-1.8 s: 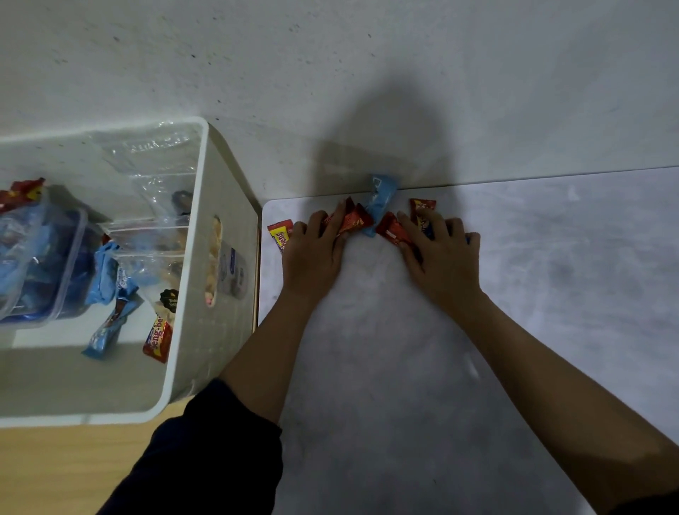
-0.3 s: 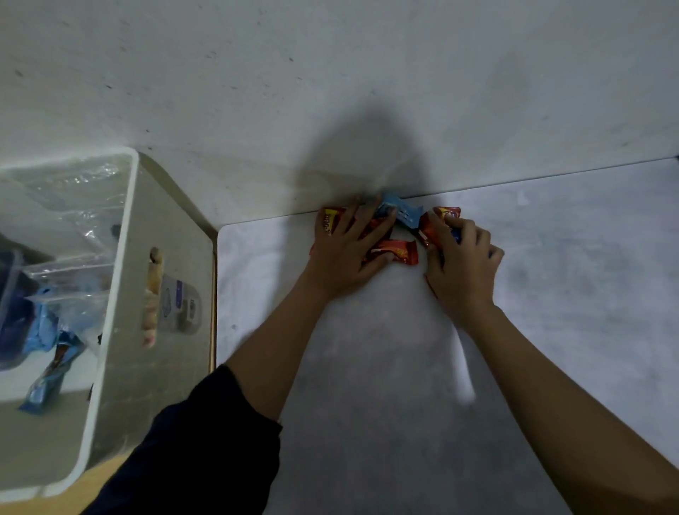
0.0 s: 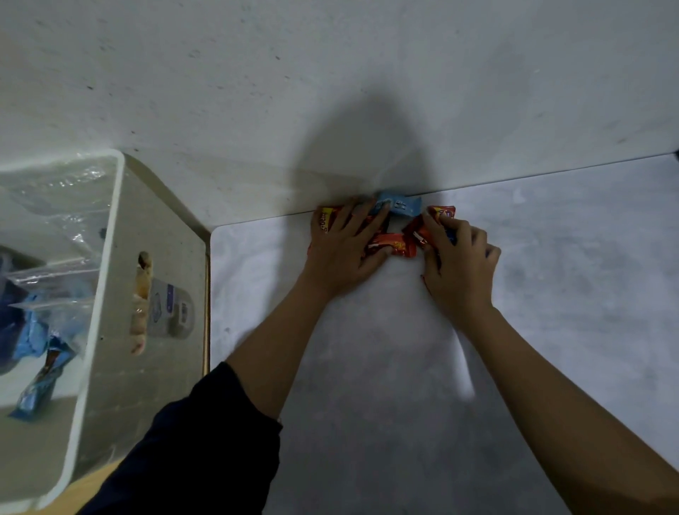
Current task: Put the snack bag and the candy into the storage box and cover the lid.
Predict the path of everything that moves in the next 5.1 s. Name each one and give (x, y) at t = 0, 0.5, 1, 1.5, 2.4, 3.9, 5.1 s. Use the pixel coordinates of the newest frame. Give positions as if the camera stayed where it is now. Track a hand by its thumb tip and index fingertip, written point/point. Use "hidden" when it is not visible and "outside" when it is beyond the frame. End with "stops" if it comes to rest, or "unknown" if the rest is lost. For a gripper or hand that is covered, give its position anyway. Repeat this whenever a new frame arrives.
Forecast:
bunch of red and light blue snack packets: (369, 225) (359, 229) (340, 237) (324, 234) (402, 271) (281, 193) (40, 292)
bunch of red and dark blue candy packets: (433, 226) (441, 231) (437, 248) (434, 258) (463, 276) (376, 232) outside
left hand: (387, 246)/(383, 206) (375, 237)/(366, 210) (351, 240)/(343, 213) (333, 228)/(319, 206) (406, 290)/(406, 258) (253, 204)/(244, 155) outside
right hand: (432, 248)/(429, 214) (440, 252)/(438, 219) (427, 260)/(428, 229) (424, 263)/(424, 232) (453, 269)/(461, 247) (360, 231)/(363, 173) outside

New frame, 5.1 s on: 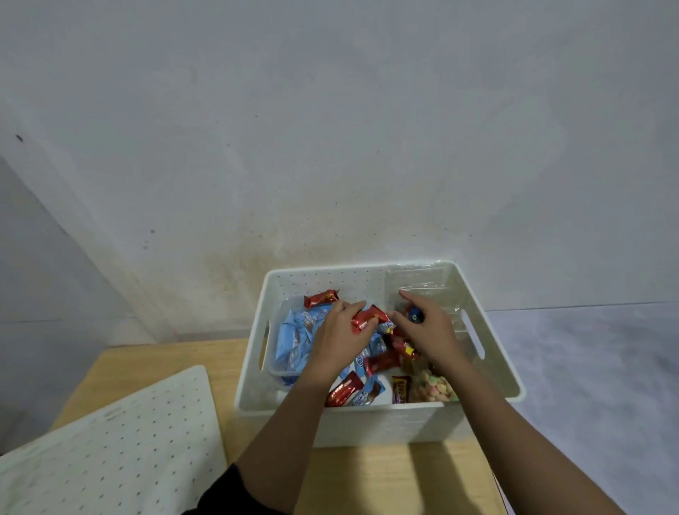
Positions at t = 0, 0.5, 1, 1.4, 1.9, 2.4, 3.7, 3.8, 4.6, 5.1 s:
bunch of red and light blue snack packets: (361, 334) (360, 360) (360, 360) (360, 360) hidden hidden hidden hidden hidden hidden
bunch of red and dark blue candy packets: (405, 334) (410, 373) hidden hidden hidden hidden hidden hidden hidden hidden
white perforated lid: (117, 457) (117, 457) (117, 457) (117, 457) (100, 506) outside (381, 322) (378, 321) (373, 333) (374, 334)
left hand: (376, 316)/(364, 298) (385, 300)/(360, 286) (172, 355)/(148, 336) outside outside outside (295, 352)/(251, 318) (292, 354)/(249, 320) (285, 358)/(248, 332) (323, 363)/(308, 327)
right hand: (388, 311)/(399, 287) (415, 292)/(410, 274) (262, 323)/(249, 297) (144, 430)/(147, 385) (171, 486)/(203, 446) (62, 475)/(115, 403) (466, 354)/(509, 312) (462, 348)/(499, 312) (453, 342)/(481, 334) (428, 350)/(433, 321)

